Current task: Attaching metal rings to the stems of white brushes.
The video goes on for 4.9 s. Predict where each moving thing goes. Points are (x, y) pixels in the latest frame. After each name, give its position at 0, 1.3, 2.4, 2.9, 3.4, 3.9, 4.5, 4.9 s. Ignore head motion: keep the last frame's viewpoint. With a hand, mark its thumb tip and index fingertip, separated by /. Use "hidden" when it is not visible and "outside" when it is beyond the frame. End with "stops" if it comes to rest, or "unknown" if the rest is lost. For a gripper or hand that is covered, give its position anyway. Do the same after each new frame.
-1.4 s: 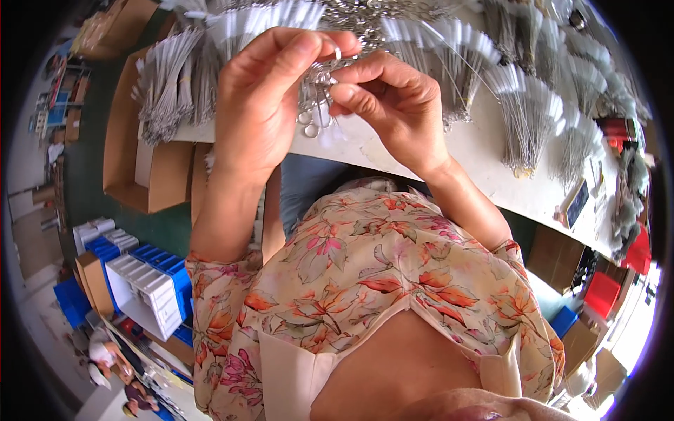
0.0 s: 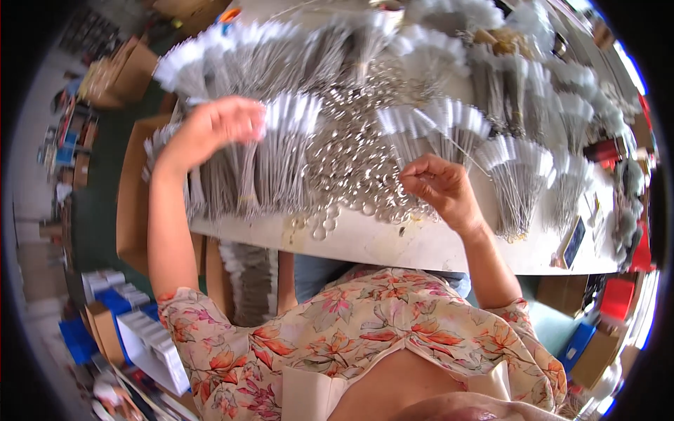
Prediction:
small bunch of white brushes: hidden (504, 58) (531, 69) (539, 86) (521, 82) (422, 224) (431, 234) (512, 239)
left hand: (252, 123)/(264, 111) (292, 57)/(283, 59) (270, 56)/(280, 58) (273, 101)/(288, 111) (436, 116)/(442, 114) (446, 203)/(457, 192) (419, 251)/(417, 229) (348, 141)/(343, 135)
right hand: (409, 183)/(405, 176) (501, 61)/(503, 64) (520, 81)/(522, 78) (536, 91)/(539, 92) (543, 80)/(526, 76) (466, 166)/(449, 163) (419, 241)/(413, 245) (460, 234)/(462, 231)

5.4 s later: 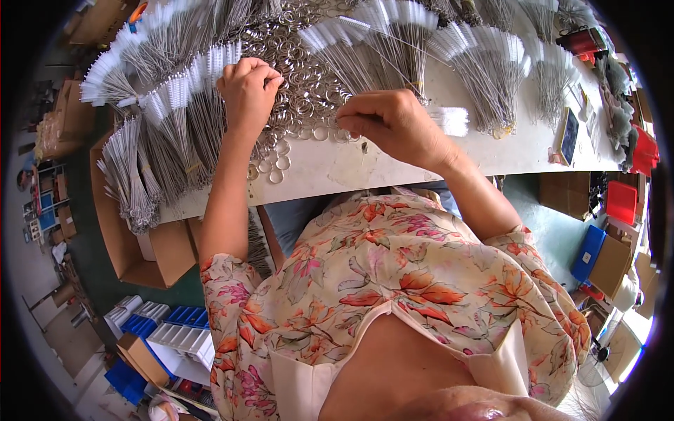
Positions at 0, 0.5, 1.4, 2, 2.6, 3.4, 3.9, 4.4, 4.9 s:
small bunch of white brushes: (416, 120) (341, 110) (311, 114) (318, 115) (392, 137) stops
metal ring: (278, 82) (302, 95) (289, 117) (298, 114) (323, 159) stops
small bunch of white brushes: hidden hidden hidden hidden hidden (465, 10) (472, 50) (543, 58) (550, 36)
left hand: (279, 80)/(274, 76) (292, 90)/(297, 84) (277, 133)/(269, 92) (289, 121)/(289, 84) (221, 102)/(209, 110) (145, 154)/(141, 161) (146, 163)/(150, 170) (123, 135)/(123, 126) (231, 78)/(248, 70)
right hand: (351, 120)/(348, 116) (321, 116)/(315, 109) (311, 117)/(300, 115) (315, 117)/(312, 122) (339, 160)/(331, 159) outside (476, 61)/(477, 60) (545, 59)/(542, 58) (559, 31)/(548, 29)

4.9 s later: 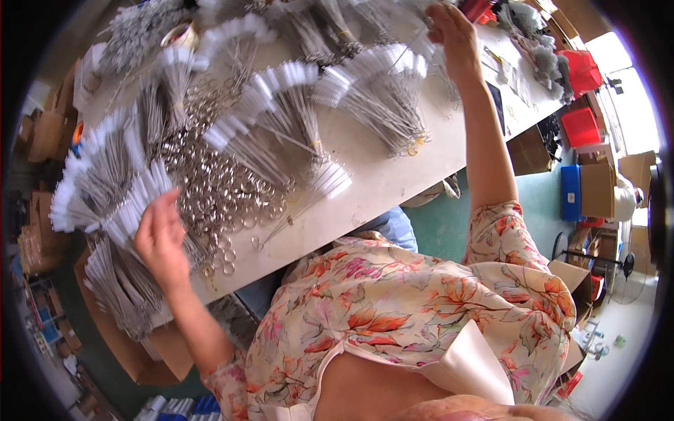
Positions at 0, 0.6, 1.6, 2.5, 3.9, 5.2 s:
small bunch of white brushes: (307, 202) (307, 202) (307, 202) (250, 224) (239, 223) hidden
metal ring: (256, 243) (256, 243) (256, 243) (236, 234) (187, 231) hidden
small bunch of white brushes: (432, 26) (284, 228) (385, 194) (272, 230) (235, 238) hidden
left hand: (160, 199)/(172, 185) (270, 182)/(265, 173) (270, 236)/(250, 226) (234, 235)/(234, 214) (178, 224)/(190, 209) (238, 298)/(230, 295)
right hand: (439, 15)/(428, 20) (274, 131)/(254, 143) (347, 210)/(349, 210) (269, 232)/(268, 236) (215, 221)/(216, 217) (252, 222)/(246, 217)

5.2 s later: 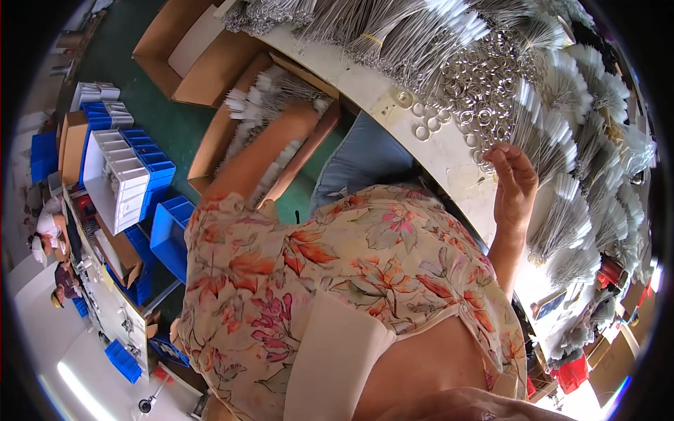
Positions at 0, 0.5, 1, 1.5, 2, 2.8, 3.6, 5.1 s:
small bunch of white brushes: hidden hidden (583, 100) (579, 79) (613, 145) (626, 174) (628, 176) (518, 264)
left hand: (320, 128)/(318, 116) (475, 7)/(480, 9) outside outside outside (522, 11)/(519, 16) (598, 154)/(599, 149) (494, 168)/(506, 165)
right hand: (496, 155)/(494, 146) (532, 146)/(526, 137) (582, 101)/(579, 100) (574, 83)/(576, 88) (608, 145)/(607, 147) (635, 177)/(633, 174) (636, 192)/(632, 178) (503, 240)/(500, 240)

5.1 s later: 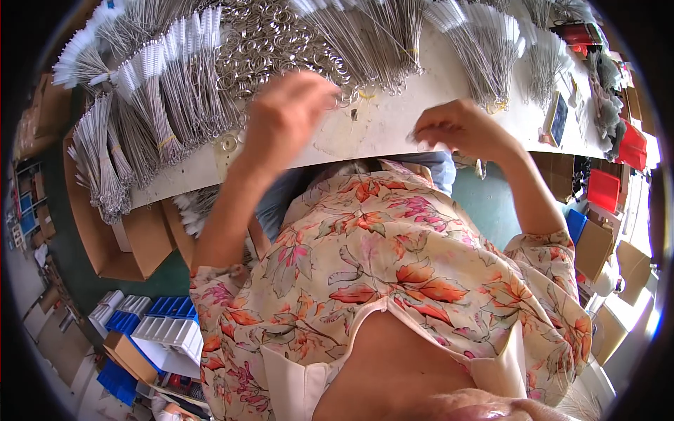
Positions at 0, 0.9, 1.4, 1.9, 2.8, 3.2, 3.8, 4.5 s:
small bunch of white brushes: (463, 142) (383, 97) (398, 72) (321, 64) (326, 95) (325, 87) (369, 124) (367, 125)
metal ring: hidden (321, 57) (303, 74) (302, 61) (316, 89) (314, 85) (302, 160) (298, 151)
left hand: (333, 106)/(336, 92) (304, 51)/(308, 44) (296, 91)/(291, 49) (294, 79)/(288, 36) (302, 103)/(301, 66) (303, 97)/(306, 64) (188, 78)/(177, 87) (163, 67)/(165, 71)
right hand: (423, 140)/(425, 140) (329, 91)/(327, 85) (331, 114)/(320, 105) (325, 46)/(316, 64) (337, 85)/(331, 94) (333, 87)/(328, 89) (323, 161)/(312, 151) (345, 3)/(347, 6)

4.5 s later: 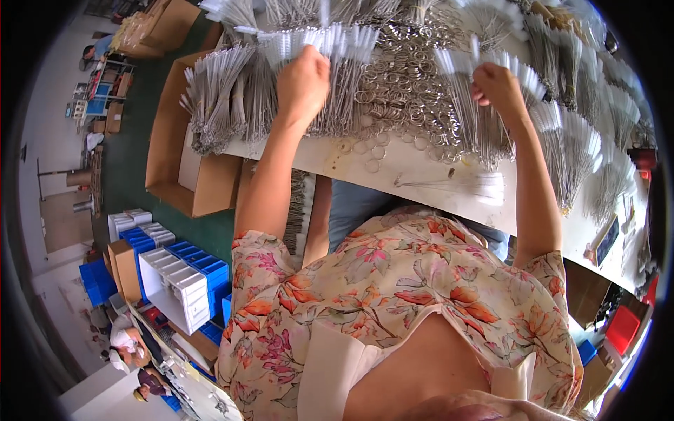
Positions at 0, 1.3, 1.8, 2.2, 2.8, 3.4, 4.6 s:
small bunch of white brushes: (476, 65) (623, 163) (610, 169) (645, 168) (411, 78) (459, 168) (555, 243)
left hand: (322, 56)/(320, 59) (231, 92)/(230, 86) (249, 88)/(260, 84) (307, 78)/(319, 73) (391, 113)/(397, 100) (473, 144)/(488, 133) (393, 172)/(383, 170)
right hand: (477, 78)/(477, 81) (624, 154)/(620, 150) (611, 175)/(611, 176) (641, 160)/(638, 149) (417, 76)/(401, 85) (503, 103)/(489, 96) (524, 225)/(525, 221)

